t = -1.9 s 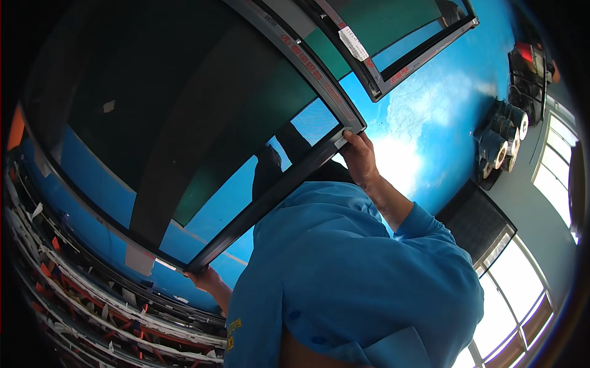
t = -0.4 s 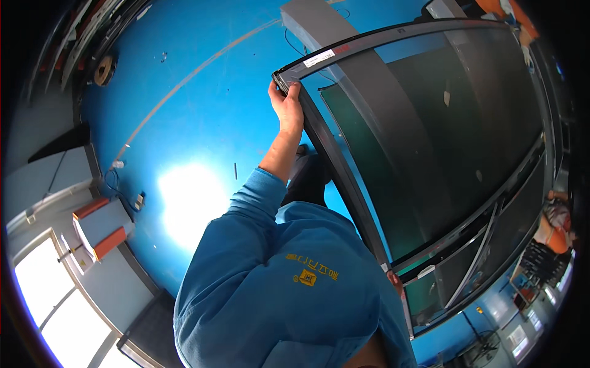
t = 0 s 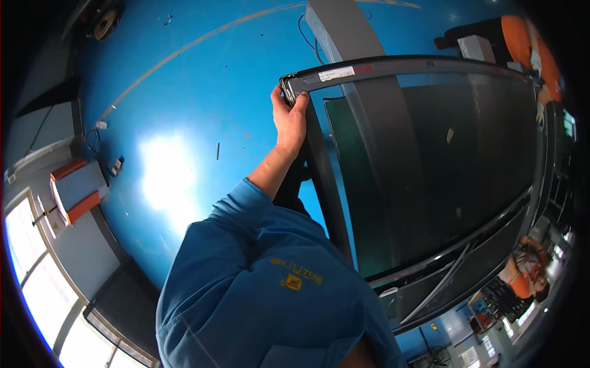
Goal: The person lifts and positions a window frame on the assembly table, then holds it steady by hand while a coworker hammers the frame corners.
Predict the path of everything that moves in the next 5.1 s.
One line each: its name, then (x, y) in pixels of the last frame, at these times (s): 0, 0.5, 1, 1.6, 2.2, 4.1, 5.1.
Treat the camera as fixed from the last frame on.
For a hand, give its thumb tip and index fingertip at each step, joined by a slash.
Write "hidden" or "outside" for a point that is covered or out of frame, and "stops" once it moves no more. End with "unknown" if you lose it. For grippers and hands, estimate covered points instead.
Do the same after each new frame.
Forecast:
large dark window frame with mesh screen: (447, 166) (447, 151) (446, 150) (448, 147) (447, 142) (456, 164) (471, 178)
left hand: (303, 96)/(287, 88) (301, 99)/(285, 90) (301, 97)/(288, 87) (294, 96)/(285, 90) (289, 98)/(281, 94) (290, 76)/(286, 77) (289, 62)/(287, 73)
right hand: (402, 253)/(399, 261) (436, 232)/(434, 237) (449, 221)/(445, 224) (465, 211)/(460, 213) (483, 203)/(474, 205) (350, 289)/(348, 289) (396, 256)/(410, 257)

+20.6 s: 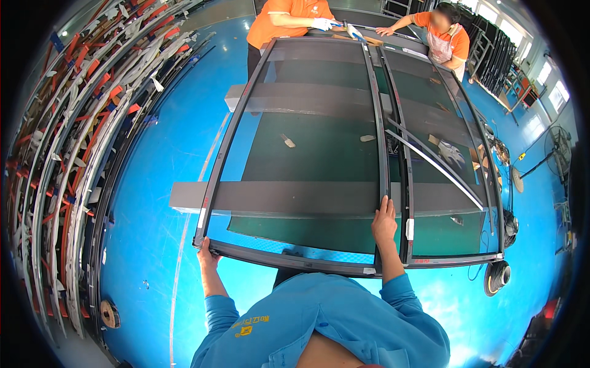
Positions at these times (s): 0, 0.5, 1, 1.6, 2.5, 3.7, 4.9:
large dark window frame with mesh screen: (310, 136) (311, 137) (310, 136) (310, 136) (313, 135) (309, 156) (310, 162)
left hand: (205, 238)/(208, 240) (205, 238)/(208, 240) (205, 238)/(208, 240) (200, 237)/(207, 239) (198, 236)/(206, 238) (229, 261)/(227, 259) (217, 238)/(202, 232)

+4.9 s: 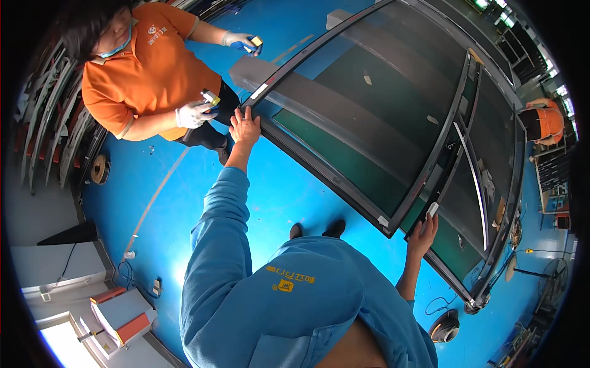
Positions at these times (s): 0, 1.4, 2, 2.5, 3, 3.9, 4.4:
large dark window frame with mesh screen: (381, 103) (387, 94) (382, 90) stops
left hand: (258, 119)/(246, 108) (330, 135)/(302, 128) (296, 99)/(279, 109) (292, 97)/(277, 88) (295, 96)/(281, 88) (306, 106)/(288, 95) (322, 120)/(293, 98)
right hand: (419, 224)/(429, 214) (420, 183)/(428, 170) (416, 153)/(423, 144) stops

